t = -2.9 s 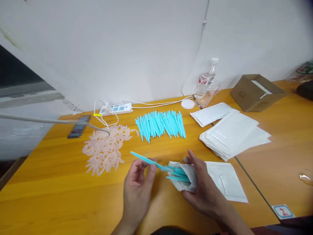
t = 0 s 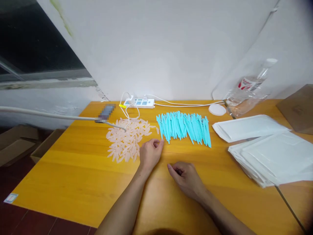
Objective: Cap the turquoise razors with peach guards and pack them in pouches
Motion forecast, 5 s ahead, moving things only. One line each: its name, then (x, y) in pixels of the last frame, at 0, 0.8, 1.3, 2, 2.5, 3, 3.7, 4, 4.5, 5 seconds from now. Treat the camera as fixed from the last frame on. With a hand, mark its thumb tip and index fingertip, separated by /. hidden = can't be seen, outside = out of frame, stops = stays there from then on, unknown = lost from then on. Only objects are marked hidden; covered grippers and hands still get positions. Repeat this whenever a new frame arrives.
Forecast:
turquoise razor: hidden (160, 127) (172, 151) (179, 163) (180, 163) (180, 164) (180, 168) stops
turquoise razor: hidden hidden hidden hidden hidden hidden hidden hidden (171, 138) (177, 154)
peach razor guard: hidden hidden hidden (158, 145) (162, 156) (165, 159) (170, 164) hidden hidden hidden
left hand: (162, 140)/(160, 144) (160, 137)/(161, 141) (174, 166)/(174, 171) (155, 147)/(160, 146) (161, 158)/(165, 160) (164, 160)/(167, 165) (168, 165)/(171, 165) (167, 142)/(164, 148) (176, 149)/(175, 157) (137, 155)/(141, 155)
right hand: (168, 165)/(179, 178) (173, 158)/(175, 168) (177, 154)/(179, 164) (188, 163)/(188, 171) (189, 162)/(186, 168) (188, 162)/(186, 169) (187, 165)/(184, 167) (186, 155)/(185, 159) (173, 138)/(171, 148) (183, 158)/(180, 158)

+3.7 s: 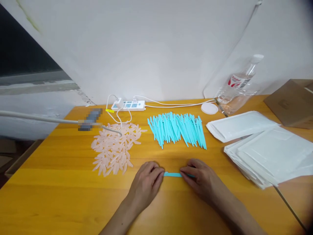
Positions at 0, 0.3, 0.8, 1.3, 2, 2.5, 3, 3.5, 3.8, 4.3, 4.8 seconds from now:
turquoise razor: hidden hidden (164, 144) (172, 161) (174, 162) (175, 163) (173, 171) (177, 170) stops
turquoise razor: hidden hidden hidden hidden hidden hidden hidden hidden hidden (172, 132) (178, 161)
peach razor guard: hidden hidden hidden (130, 162) (159, 160) (158, 163) (163, 170) hidden hidden hidden hidden
peach razor guard: hidden hidden hidden hidden hidden hidden hidden hidden hidden (126, 163) (140, 159)
left hand: (162, 175)/(166, 174) (160, 148)/(158, 154) (169, 157)/(169, 165) (127, 166)/(132, 165) (156, 161)/(158, 163) (156, 163)/(157, 165) (162, 172)/(166, 169) (158, 169)/(161, 161) (152, 166)/(156, 160) (123, 167)/(127, 161) (133, 170)/(137, 163)
right hand: (183, 172)/(180, 174) (182, 162)/(180, 166) (166, 144)/(165, 155) (178, 165)/(176, 165) (181, 165)/(175, 159) (181, 167)/(175, 160) (178, 173)/(174, 170) (157, 138)/(162, 139) (160, 139)/(163, 140) (177, 140)/(176, 144) (186, 159)/(185, 165)

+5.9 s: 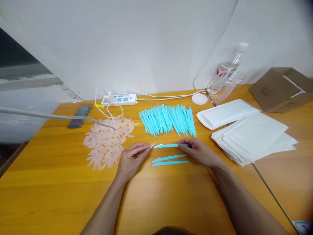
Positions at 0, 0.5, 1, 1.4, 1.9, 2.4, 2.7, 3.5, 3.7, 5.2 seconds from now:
turquoise razor: (171, 146) (168, 151) (167, 153) (167, 153) (169, 158) stops
turquoise razor: hidden hidden hidden hidden hidden (163, 120) (167, 144) (169, 144) (169, 145) (169, 156)
peach razor guard: (152, 146) (157, 152) hidden hidden hidden hidden hidden hidden hidden hidden
peach razor guard: hidden hidden hidden hidden hidden hidden (131, 136) (152, 145) (156, 146) hidden
left hand: (149, 152)/(152, 148) (154, 157)/(158, 155) (161, 167)/(163, 154) (156, 165)/(161, 158) (159, 168)/(163, 152) (123, 148)/(126, 142) (129, 140)/(132, 137) (150, 144)/(149, 144) (154, 146)/(154, 147) (124, 142)/(124, 146)
right hand: (177, 144)/(177, 150) (173, 150)/(171, 153) (175, 155)/(174, 156) (177, 151)/(174, 153) (167, 134)/(169, 136) (165, 122)/(167, 127) (176, 144)/(180, 150) stops

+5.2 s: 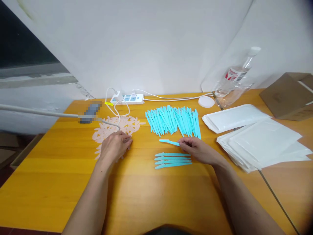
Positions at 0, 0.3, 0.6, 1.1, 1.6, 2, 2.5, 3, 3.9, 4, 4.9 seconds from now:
turquoise razor: (174, 143) (176, 145) (176, 146) (175, 145) (173, 150) (173, 156) stops
turquoise razor: hidden hidden hidden hidden hidden hidden (174, 119) (178, 135) (173, 145) (173, 144) (173, 153)
peach razor guard: hidden hidden (154, 142) (158, 145) (162, 149) hidden hidden hidden hidden hidden hidden
peach razor guard: hidden hidden hidden hidden hidden hidden hidden (129, 146) (161, 144) (162, 143) hidden
left hand: (130, 139)/(130, 143) (134, 138)/(137, 137) (151, 142)/(151, 142) (157, 145)/(156, 146) (160, 151)/(162, 147) (172, 167)/(177, 156) (137, 140)/(139, 131) (128, 146)/(130, 146) (158, 145)/(161, 145) (160, 144)/(163, 144) (160, 157)/(166, 149)
right hand: (179, 144)/(183, 151) (179, 146)/(182, 152) (178, 147)/(182, 153) (178, 146)/(177, 152) (174, 149)/(175, 156) (176, 124)/(177, 123) (174, 121)/(174, 121) (180, 139)/(176, 135) (175, 145)/(172, 147) (174, 145)/(171, 147) (179, 149)/(177, 150)

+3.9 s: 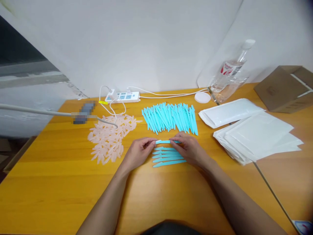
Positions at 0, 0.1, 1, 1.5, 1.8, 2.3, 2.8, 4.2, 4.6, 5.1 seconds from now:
turquoise razor: (170, 142) (170, 141) (170, 150) (171, 153) stops
turquoise razor: hidden hidden hidden hidden hidden (172, 121) (175, 124) (171, 144) (170, 144) (171, 151)
peach razor guard: hidden hidden hidden hidden hidden hidden (123, 147) (151, 143) (159, 144) hidden
left hand: (156, 143)/(159, 142) (157, 142)/(160, 141) (158, 154)/(164, 146) (157, 152)/(164, 146) (131, 147)/(135, 144) (122, 153)/(127, 150) (124, 154)/(127, 154) (148, 145)/(147, 144) (157, 146)/(159, 144) (159, 153)/(165, 148)
right hand: (172, 142)/(169, 144) (172, 142)/(168, 144) (176, 145)/(174, 147) (178, 148)/(179, 152) (174, 122)/(175, 122) (172, 119)/(173, 121) (175, 124)/(175, 123) (172, 144)/(170, 147) (169, 145)/(167, 147) (171, 136)/(171, 139)

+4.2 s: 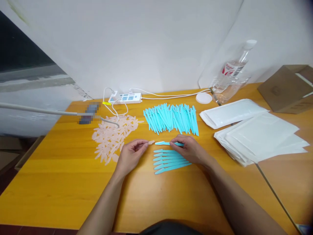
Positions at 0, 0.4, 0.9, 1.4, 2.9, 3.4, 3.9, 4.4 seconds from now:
turquoise razor: (171, 144) (170, 144) (171, 150) stops
turquoise razor: hidden hidden hidden (168, 119) (168, 139) (170, 145) (171, 148) (171, 148)
turquoise razor: hidden hidden hidden hidden hidden hidden (168, 120) (171, 115)
peach razor guard: (152, 142) (160, 143) hidden hidden hidden hidden hidden hidden
peach razor guard: hidden hidden (130, 150) hidden (151, 141) (159, 145) hidden hidden
left hand: (148, 145)/(148, 144) (157, 145)/(159, 144) (159, 152)/(165, 148) (129, 149)/(132, 147) (148, 144)/(150, 140) (155, 148)/(160, 146) (159, 150)/(166, 145) (125, 136)/(128, 133)
right hand: (172, 144)/(171, 147) (169, 145)/(168, 146) (172, 136)/(171, 139) (168, 119)/(168, 121) (174, 140)/(169, 140) (174, 144)/(172, 147) (165, 122)/(168, 120) (174, 120)/(173, 118)

